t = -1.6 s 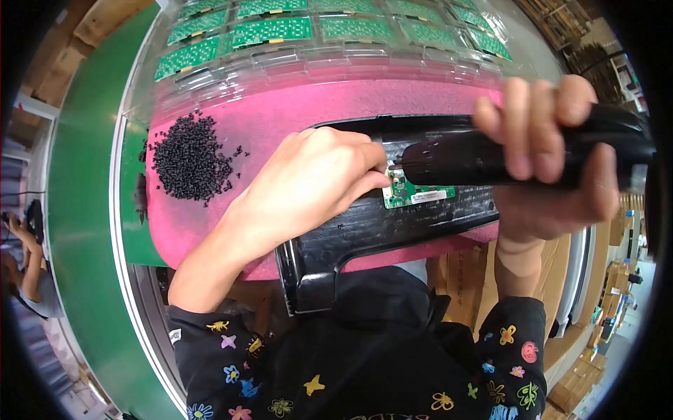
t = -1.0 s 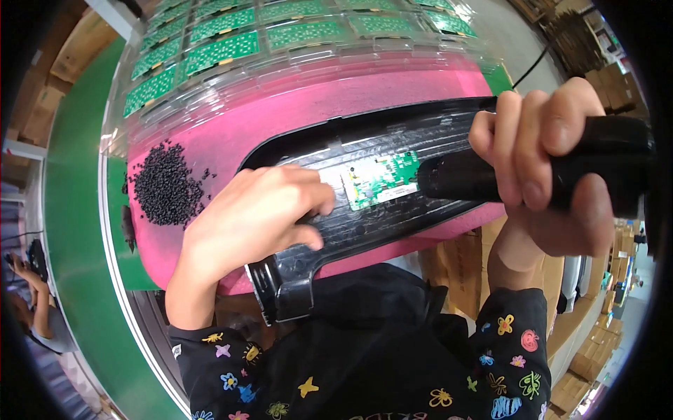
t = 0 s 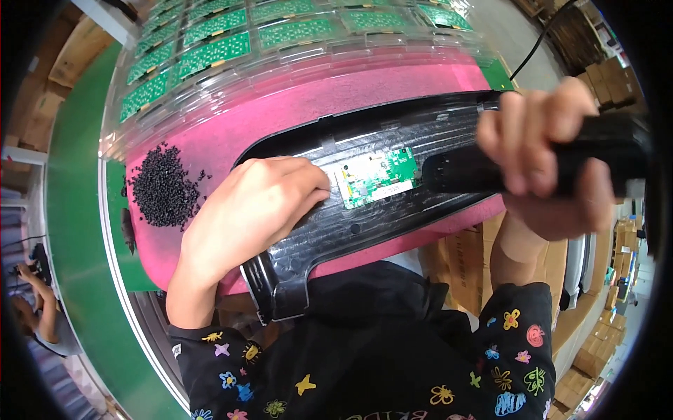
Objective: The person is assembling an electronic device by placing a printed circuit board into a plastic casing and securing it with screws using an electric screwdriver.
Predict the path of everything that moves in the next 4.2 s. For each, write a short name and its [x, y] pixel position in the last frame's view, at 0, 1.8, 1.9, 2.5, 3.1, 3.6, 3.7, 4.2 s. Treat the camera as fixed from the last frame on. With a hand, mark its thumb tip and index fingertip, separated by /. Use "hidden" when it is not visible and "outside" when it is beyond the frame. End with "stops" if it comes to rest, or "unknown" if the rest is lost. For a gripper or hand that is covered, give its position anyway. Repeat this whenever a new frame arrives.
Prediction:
black electric screwdriver: [536, 163] [499, 180] [501, 183] [503, 174] [475, 179] [472, 60] [449, 57] [449, 57]
black plastic casing: [379, 191] [368, 195] [368, 195] [365, 197] [360, 193] [373, 186] [373, 187] [391, 158]
green circuit board: [380, 177] [380, 177] [380, 177] [380, 177] [380, 177] [380, 177] [380, 177] [377, 156]
left hand: [316, 197]/[316, 187] [338, 203]/[343, 179] [339, 203]/[343, 181] [327, 171]/[330, 120] [319, 150]/[312, 118] [314, 149]/[310, 121] [313, 151]/[309, 124] [302, 131]/[303, 104]
right hand: [597, 188]/[559, 124] [589, 242]/[549, 149] [598, 249]/[562, 155] [543, 229]/[489, 141] [422, 309]/[396, 183] [504, 36]/[489, 35] [522, 65]/[508, 58] unknown

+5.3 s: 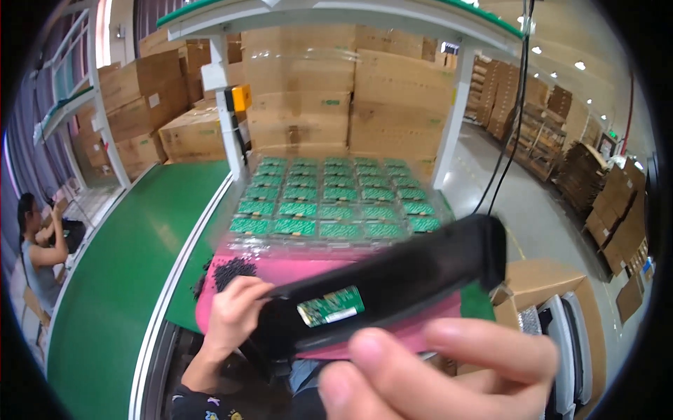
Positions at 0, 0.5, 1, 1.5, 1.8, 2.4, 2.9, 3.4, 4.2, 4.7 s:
black plastic casing: [363, 294] [122, 261] hidden hidden hidden hidden [156, 316] stops
green circuit board: [331, 307] [122, 266] hidden hidden hidden hidden hidden [156, 321] stops
black plastic casing: hidden hidden [550, 356] [543, 370] [536, 371] [579, 349] [506, 304] [384, 321] [379, 316] [376, 316]
left hand: [261, 297]/[265, 286] [121, 305]/[124, 299] unknown
right hand: outside [502, 399]/[513, 400] [528, 368]/[550, 358] [538, 376]/[548, 373] [532, 388]/[543, 380] [589, 360]/[591, 361] [540, 317]/[543, 308] [422, 278]/[426, 271] [416, 214]/[416, 209] [370, 272]/[368, 258]

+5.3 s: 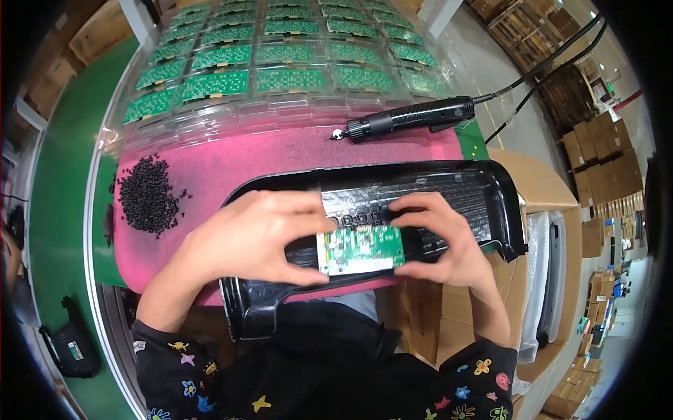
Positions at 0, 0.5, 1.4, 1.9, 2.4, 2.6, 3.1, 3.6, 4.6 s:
black electric screwdriver: [410, 118] [410, 118] [410, 118] [403, 83] [478, 239] [482, 255] [481, 277] [487, 287] [496, 262]
green circuit board: [361, 250] [355, 229] [354, 228] [351, 231] stops
left hand: [316, 272]/[330, 227] [316, 256]/[325, 214] [318, 262]/[327, 209] [327, 221]/[325, 195] [327, 239]/[336, 225] [333, 238]/[334, 229] [329, 242]/[333, 233] [304, 209]/[310, 195] [321, 217]/[325, 209]
right hand: [401, 267]/[399, 222] [390, 247]/[389, 204] [460, 138]/[472, 104] [433, 57]/[404, 50] [619, 248]/[544, 201] [618, 273]/[549, 227] [606, 324]/[567, 264] [600, 353]/[564, 269] [601, 336]/[574, 249]

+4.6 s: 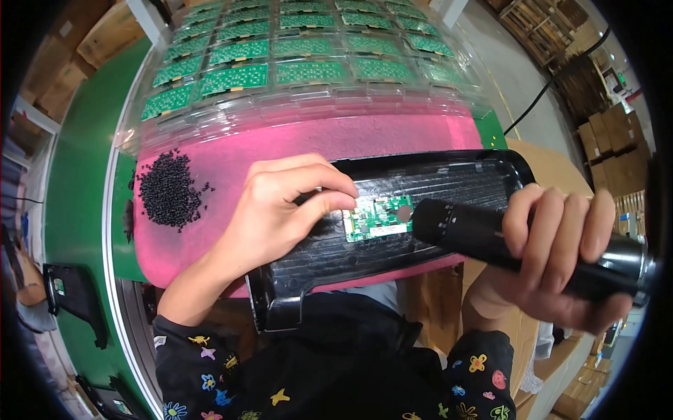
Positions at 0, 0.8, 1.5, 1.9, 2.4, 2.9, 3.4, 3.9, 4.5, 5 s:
black electric screwdriver: [526, 245] [506, 173] [503, 178] [488, 239] [486, 219] [465, 167] [459, 177] [501, 234] [523, 216] [514, 209]
left hand: [350, 206]/[354, 198] [336, 221]/[352, 213] [333, 226]/[347, 214] [355, 227]/[355, 213] [346, 216]/[351, 204] [315, 209]/[323, 201] [331, 205]/[337, 192] [357, 219]/[366, 200] [349, 210]/[376, 185] [332, 210]/[374, 188]
right hand: [619, 321]/[594, 235] [553, 166]/[494, 142] [553, 186]/[484, 152] [590, 320]/[553, 230] [579, 302]/[496, 190] [490, 164]/[409, 143] [475, 187]/[407, 147] [615, 314]/[572, 213] [598, 244]/[525, 187] [571, 216]/[501, 181]

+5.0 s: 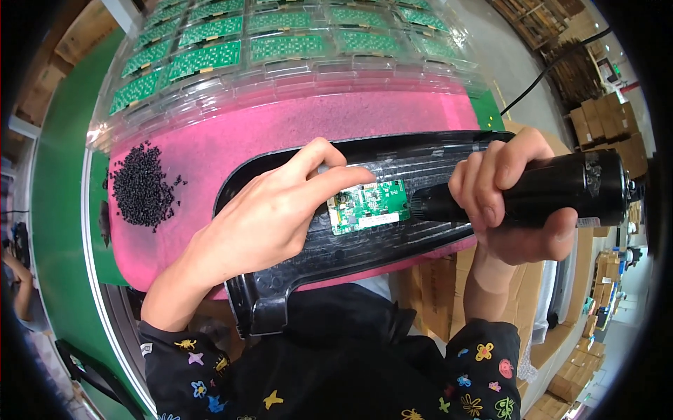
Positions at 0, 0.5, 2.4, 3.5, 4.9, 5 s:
black electric screwdriver: [515, 195] [519, 226] [440, 89] [417, 93] stops
black plastic casing: hidden hidden hidden [521, 297] [610, 273] [625, 291]
bubble wrap sheet: hidden hidden hidden [527, 227] [543, 270] [543, 270]
left hand: [313, 200]/[360, 174] [337, 224]/[381, 175] [300, 165]/[294, 151] [60, 312]/[64, 317] [92, 227]/[80, 202] [103, 215]/[93, 187]
right hand: [591, 217]/[508, 169] [615, 305]/[562, 210] [517, 93]/[492, 91] [513, 245]/[512, 249] [617, 295]/[619, 293] unknown

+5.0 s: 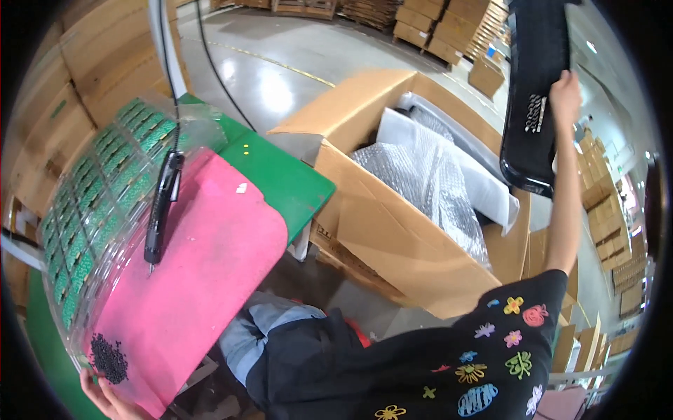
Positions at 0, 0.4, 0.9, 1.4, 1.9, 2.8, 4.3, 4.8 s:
black electric screwdriver: [163, 206] [163, 206] [163, 206] [163, 206] [163, 206] [163, 206] [163, 206] [103, 231]
black plastic casing: [536, 94] [287, 192] [181, 294] [186, 295] stops
green circuit board: hidden [91, 268] [91, 268] [90, 267] [131, 278] [177, 295] [169, 302] [169, 302]
left hand: [96, 377]/[83, 366] [147, 297]/[128, 264] [140, 297]/[132, 296] [143, 299]/[134, 294] [120, 303]/[96, 281] [173, 332]/[148, 297] [123, 354]/[111, 340] [126, 348]/[125, 343]
right hand: [562, 71]/[565, 70] [369, 166]/[370, 167] [166, 263]/[153, 256] [98, 268]/[72, 253] [107, 266]/[108, 274] [202, 286]/[171, 256] [200, 162]/[185, 136] [117, 222]/[115, 185]

